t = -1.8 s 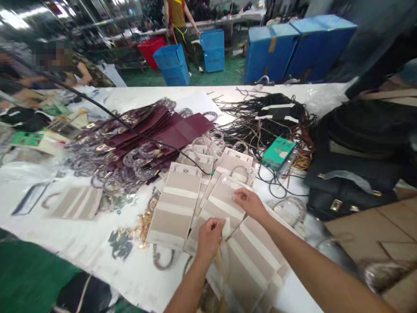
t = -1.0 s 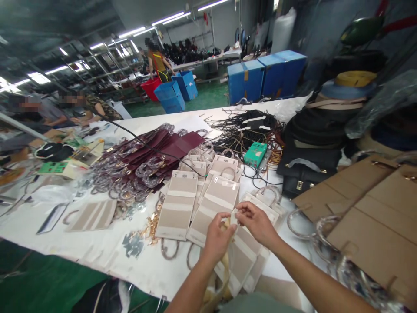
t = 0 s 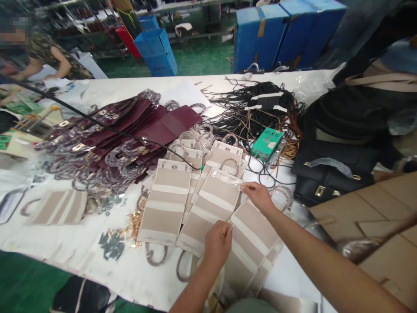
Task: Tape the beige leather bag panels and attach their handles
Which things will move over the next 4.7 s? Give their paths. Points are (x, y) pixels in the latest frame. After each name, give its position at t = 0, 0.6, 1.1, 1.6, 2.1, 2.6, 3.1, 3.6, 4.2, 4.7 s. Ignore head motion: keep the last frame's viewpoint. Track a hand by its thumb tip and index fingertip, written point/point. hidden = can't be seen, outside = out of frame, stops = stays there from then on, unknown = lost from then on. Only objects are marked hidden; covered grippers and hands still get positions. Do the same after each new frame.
strip of double-sided tape with tan backing: (220, 280) (211, 265) (212, 293) (210, 305) (206, 264) (206, 269) outside hidden hidden hidden
left hand: (229, 228)/(232, 233) (222, 227)/(224, 226) (226, 233)/(227, 235) (224, 233)/(225, 240) (212, 223)/(213, 230) (213, 223)/(214, 229) (212, 265)/(212, 262) unknown
right hand: (241, 188)/(239, 189) (237, 181)/(241, 178) (236, 203)/(233, 199) (230, 224)/(231, 229) (214, 171)/(215, 174) (221, 168)/(222, 170) (214, 271)/(213, 260) unknown

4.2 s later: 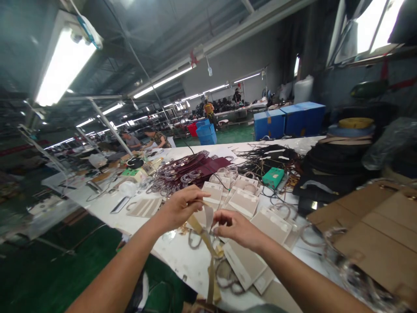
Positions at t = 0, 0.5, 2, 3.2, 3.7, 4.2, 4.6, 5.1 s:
strip of double-sided tape with tan backing: (207, 237) (206, 224) (212, 249) (230, 227) (231, 220) (223, 209) (225, 206) (237, 205)
left hand: (203, 203)/(212, 199) (198, 196)/(208, 195) (213, 206)/(214, 212) (221, 218)/(220, 229) (220, 212)/(223, 215) (226, 198)/(228, 203) (229, 194)/(229, 198) (238, 198)/(237, 200)
right hand: (215, 232)/(211, 223) (216, 215)/(208, 218) (225, 210)/(223, 204) (221, 206)/(219, 199) (218, 208)/(224, 214) (228, 195)/(228, 199) (226, 198)/(226, 204) (240, 194)/(238, 196)

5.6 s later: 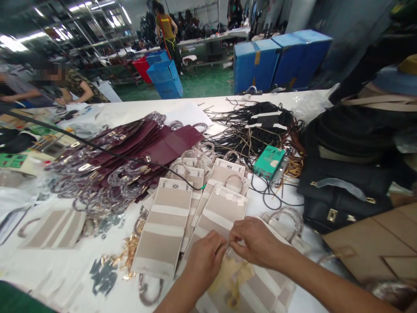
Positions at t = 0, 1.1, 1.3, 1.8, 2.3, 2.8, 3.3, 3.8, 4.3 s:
strip of double-sided tape with tan backing: (232, 276) (229, 250) (231, 255) (231, 260) (230, 251) (230, 245) (227, 253) stops
left hand: (227, 245)/(229, 253) (220, 225)/(223, 221) (221, 222)/(219, 211) (224, 218)/(223, 223) (222, 215)/(222, 222) (221, 213)/(220, 220) (216, 205)/(214, 220) (224, 214)/(224, 211) (217, 208)/(220, 211)
right hand: (235, 244)/(235, 249) (241, 168)/(243, 168) (242, 172)/(244, 167) (227, 215)/(225, 219) (228, 164)/(228, 166) (232, 165)/(232, 162) (220, 199)/(219, 197) (225, 208)/(225, 207) (221, 205)/(222, 208)

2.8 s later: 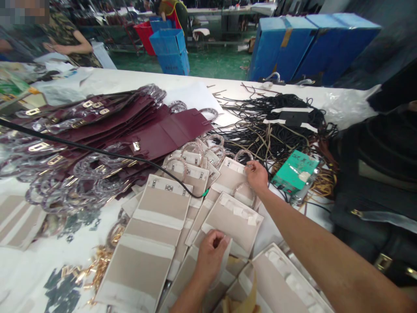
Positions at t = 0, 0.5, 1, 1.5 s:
strip of double-sided tape with tan backing: (240, 294) outside outside outside
left hand: (228, 238)/(226, 245) (227, 232)/(220, 251) (238, 251)/(236, 241) (228, 235)/(231, 239)
right hand: (246, 169)/(246, 165) (233, 223)/(229, 216) (240, 240)/(239, 237) (233, 231)/(233, 235)

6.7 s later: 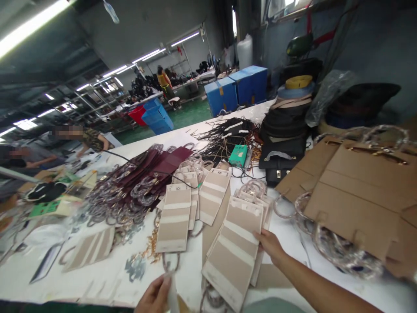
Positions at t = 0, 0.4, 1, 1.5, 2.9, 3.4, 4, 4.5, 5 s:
strip of double-sided tape with tan backing: hidden (216, 281) (221, 237) (218, 216) (227, 228) (222, 221) (217, 210) (224, 214) (225, 225)
beige leather bag panel with white stripes: (234, 250) (242, 244) (248, 238) stops
right hand: (253, 232)/(253, 233) (257, 233)/(261, 240) (222, 230)/(223, 234) (220, 212)/(216, 207) (220, 171)/(222, 170) (220, 170)/(220, 170) (219, 208)/(220, 209) (225, 180)/(227, 183) (227, 173)/(230, 173)

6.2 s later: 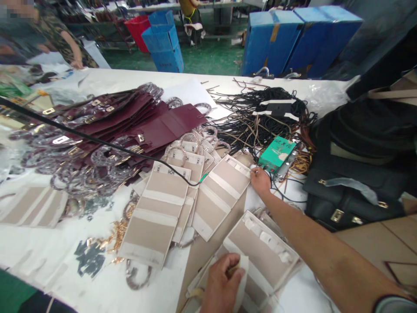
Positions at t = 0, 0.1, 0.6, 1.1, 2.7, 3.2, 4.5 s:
strip of double-sided tape with tan backing: (242, 276) (239, 278) (240, 289) (240, 283) hidden (223, 296) hidden
beige leather bag panel with white stripes: (221, 197) (221, 197) (221, 197) (221, 197) (221, 197) (221, 197) (239, 272)
left hand: (241, 269)/(244, 264) (240, 269)/(243, 261) (242, 278)/(240, 260) (239, 270)/(240, 261) unknown
right hand: (252, 173)/(252, 171) (252, 174)/(253, 171) (240, 271)/(239, 264) (247, 258)/(245, 249) (237, 163)/(241, 161) (242, 172)/(244, 173) (300, 285)/(301, 272)

